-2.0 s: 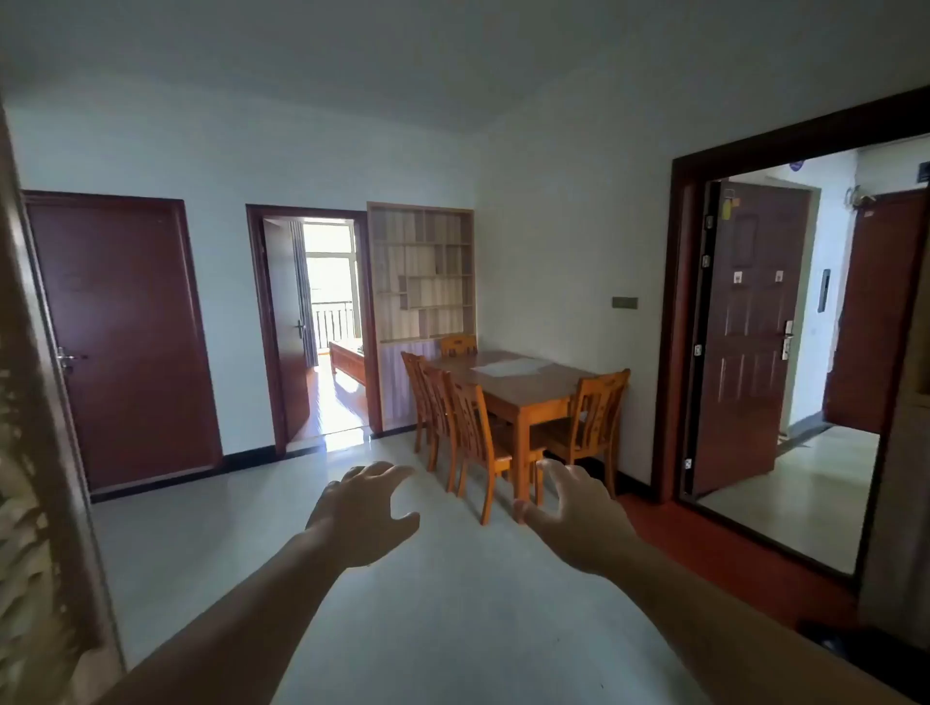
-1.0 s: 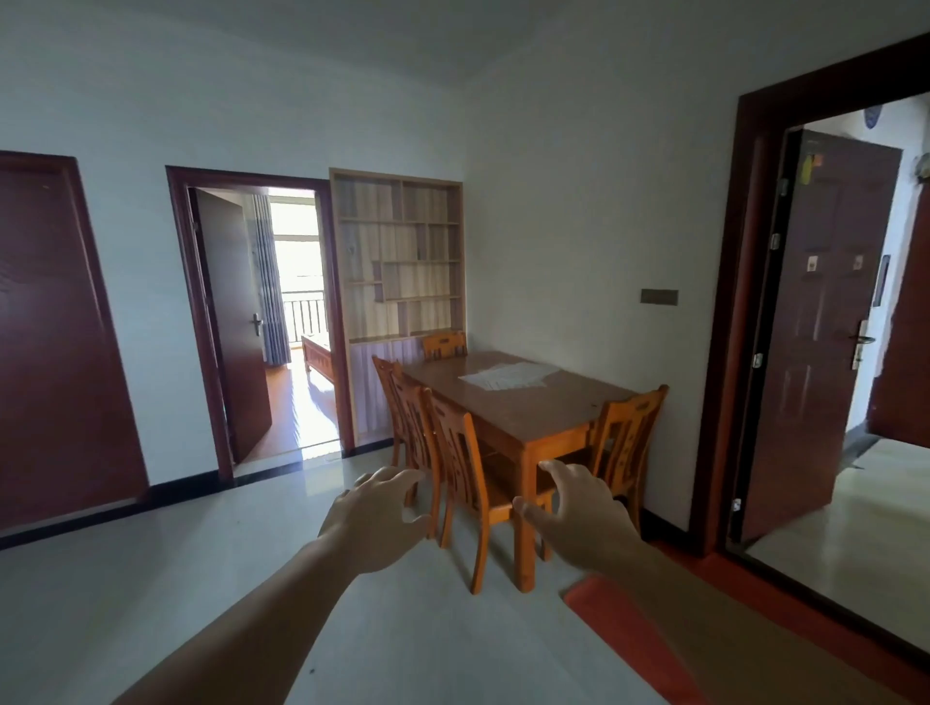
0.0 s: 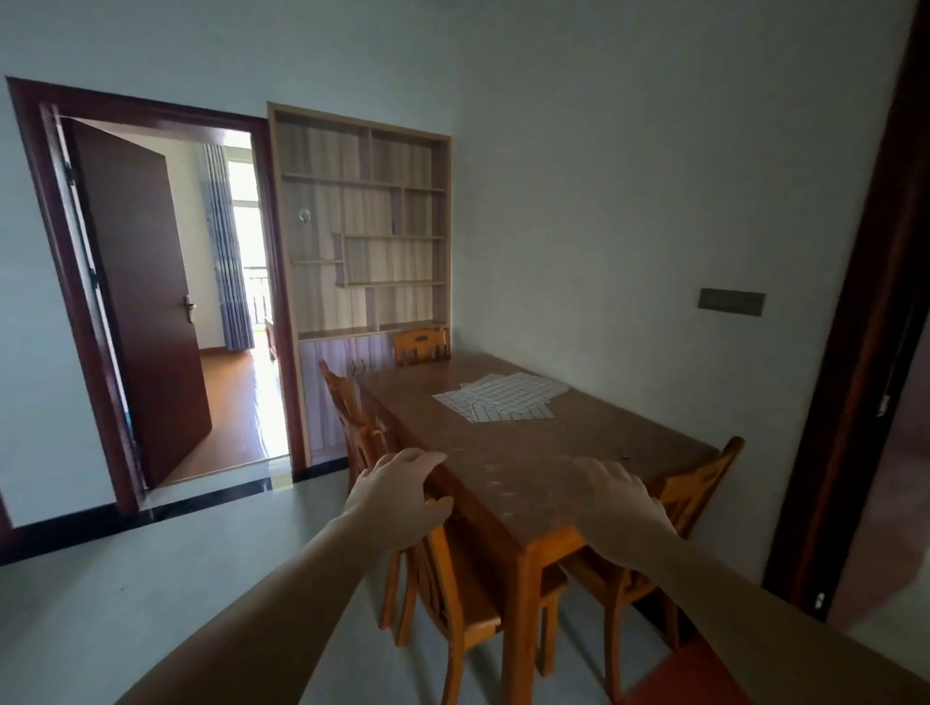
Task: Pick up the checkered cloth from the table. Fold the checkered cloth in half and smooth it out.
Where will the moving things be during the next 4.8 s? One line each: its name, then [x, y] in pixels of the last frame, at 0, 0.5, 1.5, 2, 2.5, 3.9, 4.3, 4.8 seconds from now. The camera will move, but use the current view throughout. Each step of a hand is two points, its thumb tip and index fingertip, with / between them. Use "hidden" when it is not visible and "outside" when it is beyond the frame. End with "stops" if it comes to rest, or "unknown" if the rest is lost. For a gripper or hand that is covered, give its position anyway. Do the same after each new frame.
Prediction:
white checkered cloth: [514, 392] [514, 392] [514, 392] [514, 392] [514, 392] [522, 406] [520, 410] [519, 416]
left hand: [455, 494]/[444, 452] [504, 418]/[490, 403] [499, 369]/[493, 359] [509, 388]/[501, 381] [509, 402]/[500, 397] [526, 408]/[521, 412] [523, 411]/[519, 404] [524, 394]/[520, 400]
right hand: [543, 484]/[569, 454] [562, 410]/[569, 402] [528, 366]/[537, 363] [526, 391]/[532, 389] [516, 409]/[517, 403] [534, 401]/[536, 410] [540, 404]/[542, 406] [540, 399]/[539, 388]

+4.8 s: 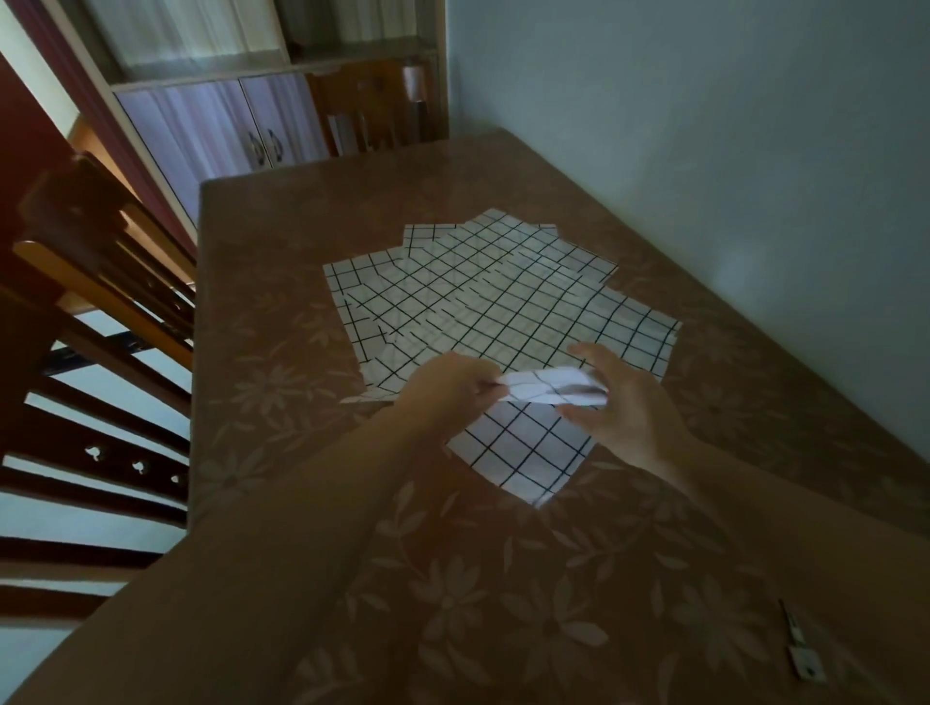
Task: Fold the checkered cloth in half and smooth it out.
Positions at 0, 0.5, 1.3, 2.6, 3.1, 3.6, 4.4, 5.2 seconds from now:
white checkered cloth: [509, 371] [482, 428] [507, 632] [527, 618] [521, 623] [493, 640] [551, 549] [521, 678]
left hand: [505, 381]/[491, 392] [459, 566]/[457, 560] outside [489, 637]/[489, 574] [468, 598]/[469, 597] [481, 595]/[474, 593] [215, 490]/[249, 443] [430, 629]/[430, 618]
right hand: [559, 407]/[566, 358] [552, 576]/[560, 546] outside [586, 673]/[595, 628] [558, 612]/[553, 616] [520, 612]/[531, 645] [594, 633]/[582, 637] outside

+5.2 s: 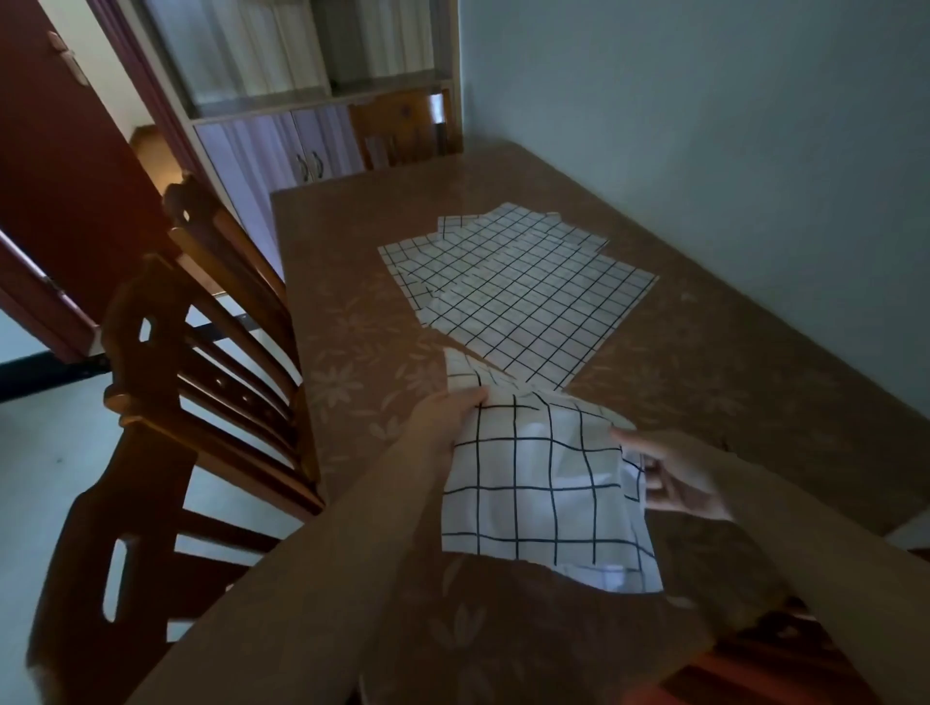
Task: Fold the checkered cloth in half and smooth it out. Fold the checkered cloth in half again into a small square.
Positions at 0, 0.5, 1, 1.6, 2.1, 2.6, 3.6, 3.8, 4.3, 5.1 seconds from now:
white checkered cloth: [545, 480] [521, 477] [491, 450] [512, 482] [458, 471] [519, 500] [537, 428] [496, 442] [529, 421] [476, 401]
left hand: [494, 395]/[491, 400] [466, 409]/[471, 414] [446, 389]/[443, 402] [432, 407]/[423, 418] [463, 403]/[464, 407] [433, 415]/[437, 420] [449, 376]/[447, 385] [503, 367]/[491, 377] [444, 320]/[446, 327] [466, 358]/[468, 358]
right hand: [599, 440]/[603, 452] [590, 448]/[584, 467] [521, 536]/[549, 459] [607, 498]/[600, 500] [580, 409]/[567, 456] [583, 418]/[572, 429] [637, 392]/[637, 402] [553, 423]/[577, 374] [550, 375]/[553, 393] [482, 556]/[488, 402]

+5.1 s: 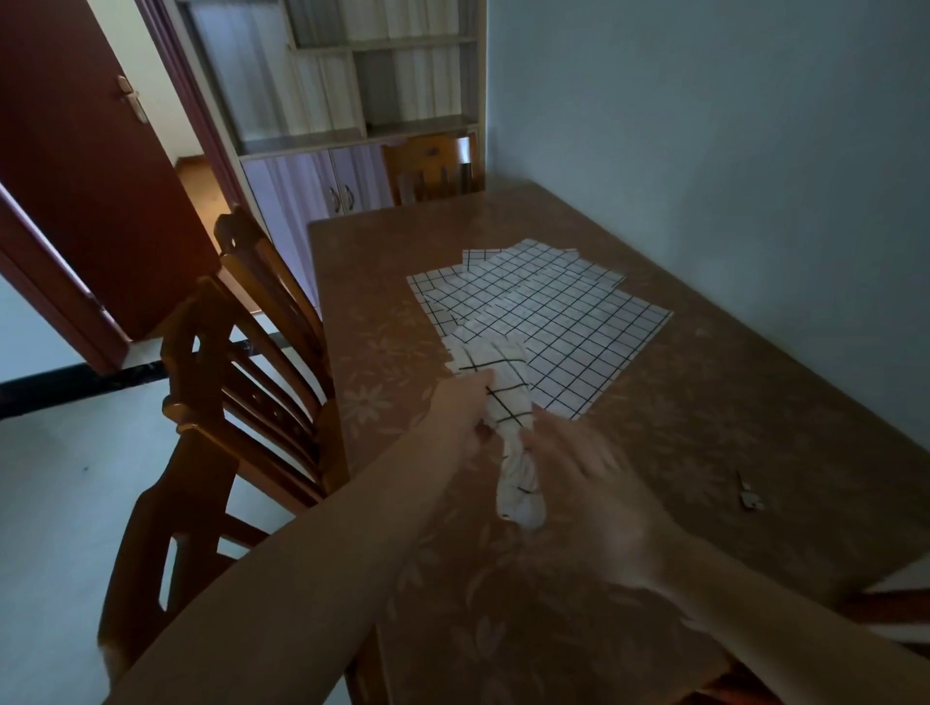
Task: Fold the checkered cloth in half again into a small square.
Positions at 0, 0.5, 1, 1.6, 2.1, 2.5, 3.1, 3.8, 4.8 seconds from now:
white checkered cloth: [506, 422] [539, 453] [567, 436] [585, 465] [563, 414] [568, 391] [586, 367] [578, 450] [563, 407]
left hand: [499, 382]/[499, 382] [485, 381]/[498, 395] [539, 375]/[527, 336] [539, 341]/[518, 371] [505, 317]/[496, 344] [502, 317]/[514, 323] [507, 313]/[515, 317] [509, 384]/[500, 365] [479, 364]/[483, 323]
right hand: [516, 559]/[522, 420] [591, 407]/[565, 421] [667, 350]/[663, 355] [679, 345]/[665, 351] [662, 345]/[657, 347] [662, 328]/[660, 320] [712, 246]/[685, 275] [651, 375]/[651, 357] [681, 362]/[678, 339]

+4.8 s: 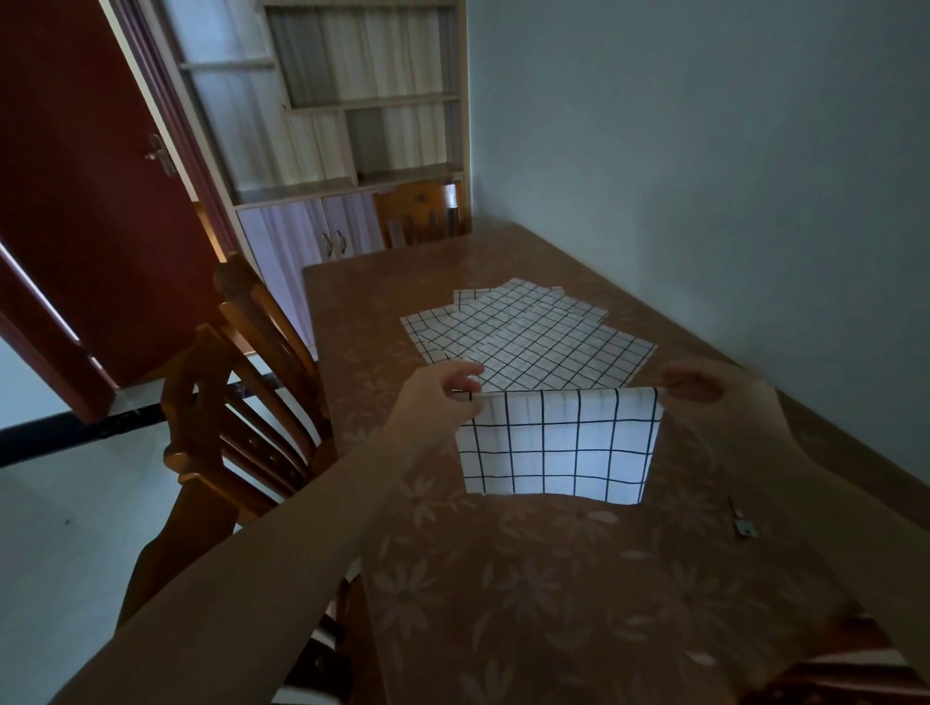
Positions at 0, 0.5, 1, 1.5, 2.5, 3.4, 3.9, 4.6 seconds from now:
white checkered cloth: [559, 443] [564, 449] [538, 463] [543, 435] [563, 417] [571, 452] [584, 423] [577, 392]
left hand: [478, 405]/[481, 366] [470, 420]/[472, 414] [554, 372]/[533, 396] [520, 360]/[525, 348] [503, 344]/[512, 342] [540, 335]/[552, 345] [530, 332]/[537, 362] [504, 348]/[508, 372]
right hand: [666, 397]/[661, 377] [633, 387]/[630, 387] [595, 422]/[606, 393] [631, 387]/[637, 416] [650, 361]/[648, 361] [570, 356]/[579, 382] [608, 289]/[597, 302] [697, 337]/[606, 357]

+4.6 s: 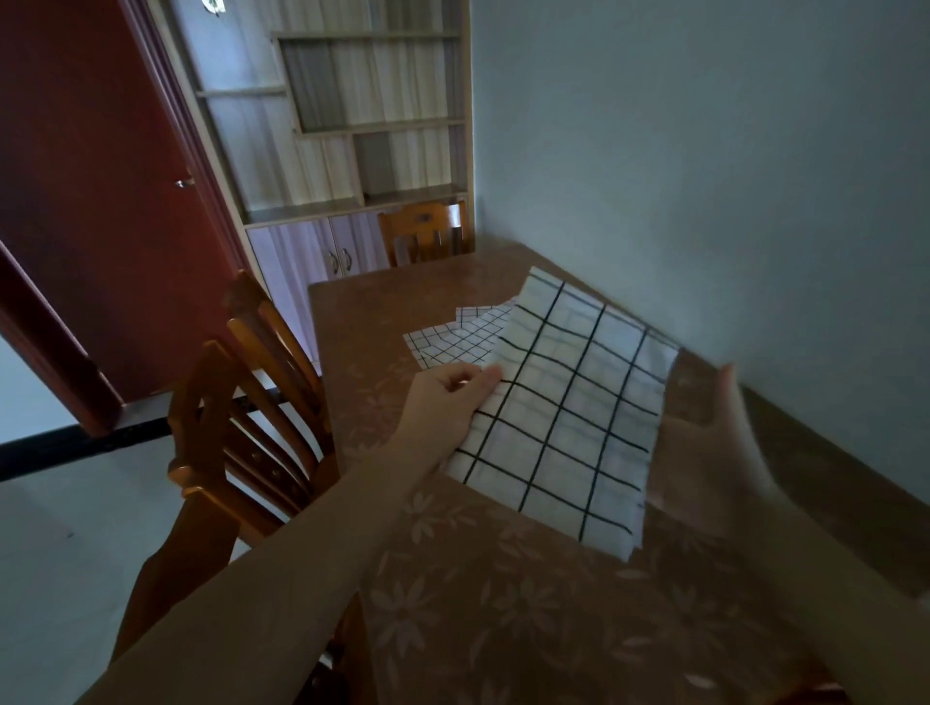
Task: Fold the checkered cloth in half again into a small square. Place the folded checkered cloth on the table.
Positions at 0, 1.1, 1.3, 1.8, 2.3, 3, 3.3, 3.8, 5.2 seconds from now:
white checkered cloth: [567, 410] [565, 476] [565, 460] [560, 528] [562, 522] [551, 439] [546, 442] [567, 487] [748, 577]
left hand: [497, 367]/[502, 390] [476, 413]/[494, 414] [482, 391]/[496, 422] [538, 426]/[544, 434] [533, 404]/[521, 430] [538, 427]/[533, 428] [520, 438]/[523, 435] [506, 456]/[522, 451] [705, 544]/[699, 557]
right hand: [681, 357]/[594, 376] [641, 439]/[618, 449] [646, 429]/[614, 432] [540, 416]/[562, 450] [565, 390]/[567, 435] [570, 377]/[573, 419] [564, 439]/[560, 443] [599, 462]/[587, 471] [761, 555]/[762, 572]

